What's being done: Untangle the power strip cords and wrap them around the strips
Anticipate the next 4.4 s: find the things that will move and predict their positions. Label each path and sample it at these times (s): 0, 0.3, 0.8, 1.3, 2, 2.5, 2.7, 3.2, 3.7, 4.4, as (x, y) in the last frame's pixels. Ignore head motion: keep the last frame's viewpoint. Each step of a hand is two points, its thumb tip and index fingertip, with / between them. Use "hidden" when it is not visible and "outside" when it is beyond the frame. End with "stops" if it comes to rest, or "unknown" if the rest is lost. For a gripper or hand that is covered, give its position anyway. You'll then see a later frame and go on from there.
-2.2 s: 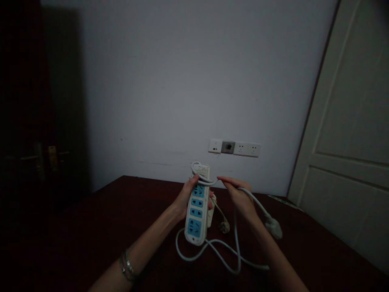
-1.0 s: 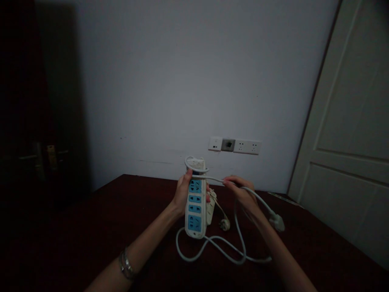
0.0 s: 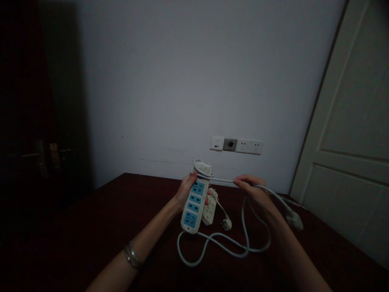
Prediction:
white power strip with blue sockets and cord: (196, 199) (197, 199) (196, 200) (197, 211) (207, 239) (202, 230) (197, 223) (193, 205) (197, 204) (198, 207)
left hand: (196, 172)/(207, 183) (192, 171)/(209, 185) (192, 169)/(210, 186) (197, 176)/(217, 216) (228, 225)/(216, 237) (224, 215)/(229, 209) (219, 203)/(221, 195) (205, 177)/(209, 187) (198, 189)/(209, 185) (203, 175)/(214, 194)
right hand: (235, 181)/(234, 184) (236, 181)/(236, 183) (241, 189)/(237, 191) unknown

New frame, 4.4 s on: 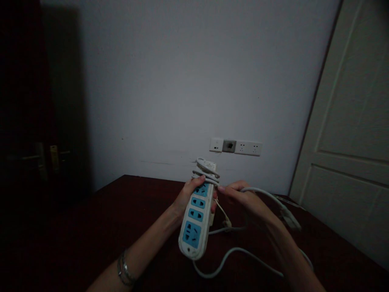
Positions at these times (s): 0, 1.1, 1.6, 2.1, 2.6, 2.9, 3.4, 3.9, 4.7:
white power strip with blue sockets and cord: (199, 208) (179, 186) (192, 204) (209, 224) (211, 225) (213, 228) (209, 226) (212, 232) (200, 216)
left hand: (203, 176)/(215, 195) (183, 164)/(189, 175) (199, 193)/(211, 186) (218, 227)/(234, 212) (222, 232)/(237, 217) (225, 240)/(232, 199) (224, 241)/(232, 223) (224, 241)/(226, 222) (219, 214)/(213, 191)
right hand: (218, 188)/(223, 204) (245, 205)/(244, 218) (245, 197)/(249, 207) (230, 194)/(233, 204) (225, 195)/(228, 204) (226, 189)/(226, 196) (228, 184)/(227, 190) (220, 191)/(222, 199) (214, 186)/(214, 194)

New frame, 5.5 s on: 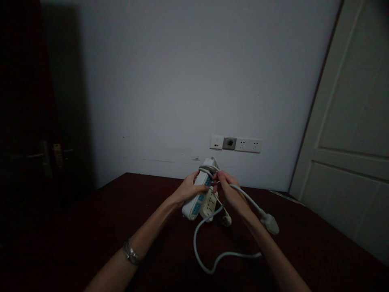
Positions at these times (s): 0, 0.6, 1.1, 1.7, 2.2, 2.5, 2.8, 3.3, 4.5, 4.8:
white power strip with blue sockets and cord: (201, 188) (200, 184) (204, 184) (205, 194) (202, 198) (207, 199) (210, 189) (181, 167) (218, 255) (214, 268)
left hand: (210, 189)/(211, 176) (209, 189)/(207, 181) (211, 186)/(211, 180) (201, 189)/(217, 185) (198, 190)/(220, 185) (200, 185)/(222, 196) (203, 171)/(220, 186) (174, 152)/(189, 165) (221, 227)/(220, 258) (226, 259)/(209, 267)
right hand: (219, 171)/(214, 179) (204, 191)/(200, 201) (231, 179)/(221, 184) (226, 182)/(229, 194) (220, 186)/(210, 183) (220, 185)/(209, 183) (223, 176)/(212, 172) (217, 189)/(219, 202) unknown

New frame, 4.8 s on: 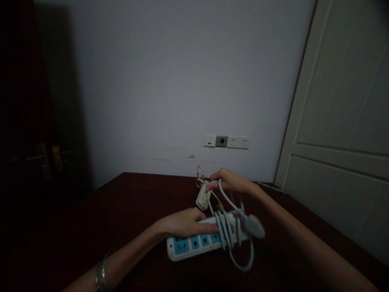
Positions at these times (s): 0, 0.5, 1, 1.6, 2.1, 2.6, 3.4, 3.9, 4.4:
white power strip with blue sockets and cord: (208, 238) (195, 218) (198, 199) (197, 205) (181, 194) (174, 194) (190, 203) (195, 221) (206, 237)
left hand: (217, 229)/(204, 239) (208, 208)/(197, 213) (201, 190)/(201, 196) (199, 194)/(204, 201) (179, 183)/(188, 192) (172, 182)/(181, 190) (186, 198)/(198, 204) (183, 228)/(201, 225) (204, 255)/(211, 239)
right hand: (207, 189)/(214, 193) (211, 187)/(223, 203) (216, 196)/(220, 205) (213, 197)/(210, 207) (224, 203)/(216, 223) (232, 217)/(229, 223) (226, 196)/(229, 204) (217, 191)/(225, 198) (218, 187)/(228, 193)

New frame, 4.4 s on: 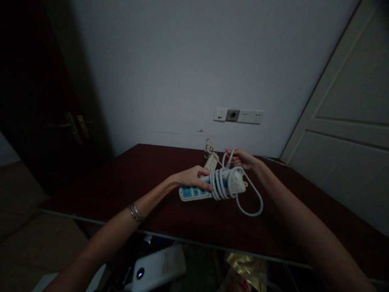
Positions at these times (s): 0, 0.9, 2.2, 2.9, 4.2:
white power strip with blue sockets and cord: (212, 186) (208, 177) (203, 170) (197, 166) (203, 175)
left hand: (211, 192)/(216, 186) (215, 184)/(206, 179) (202, 162)/(207, 166) (196, 156)/(200, 163) (198, 160)/(213, 175)
right hand: (225, 152)/(234, 157) (225, 135)/(223, 154) (215, 164)/(213, 165) (213, 169)/(209, 173) (213, 170)/(219, 175)

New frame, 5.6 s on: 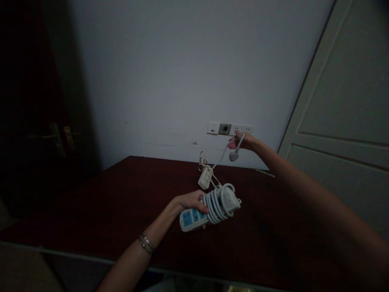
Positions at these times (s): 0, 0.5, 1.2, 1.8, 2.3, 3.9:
white power strip with blue sockets and cord: (209, 208) (202, 194) (188, 181) (188, 180) (196, 187) (197, 192)
left hand: (206, 211)/(214, 210) (210, 192)/(208, 194) (194, 174)/(190, 175) (192, 172)/(187, 171) (200, 184)/(196, 177) (203, 185)/(198, 180)
right hand: (236, 132)/(233, 144) (178, 92)/(162, 116) (221, 168)/(216, 171) (192, 187)/(192, 189) (198, 170)/(202, 184) (190, 173)/(197, 180)

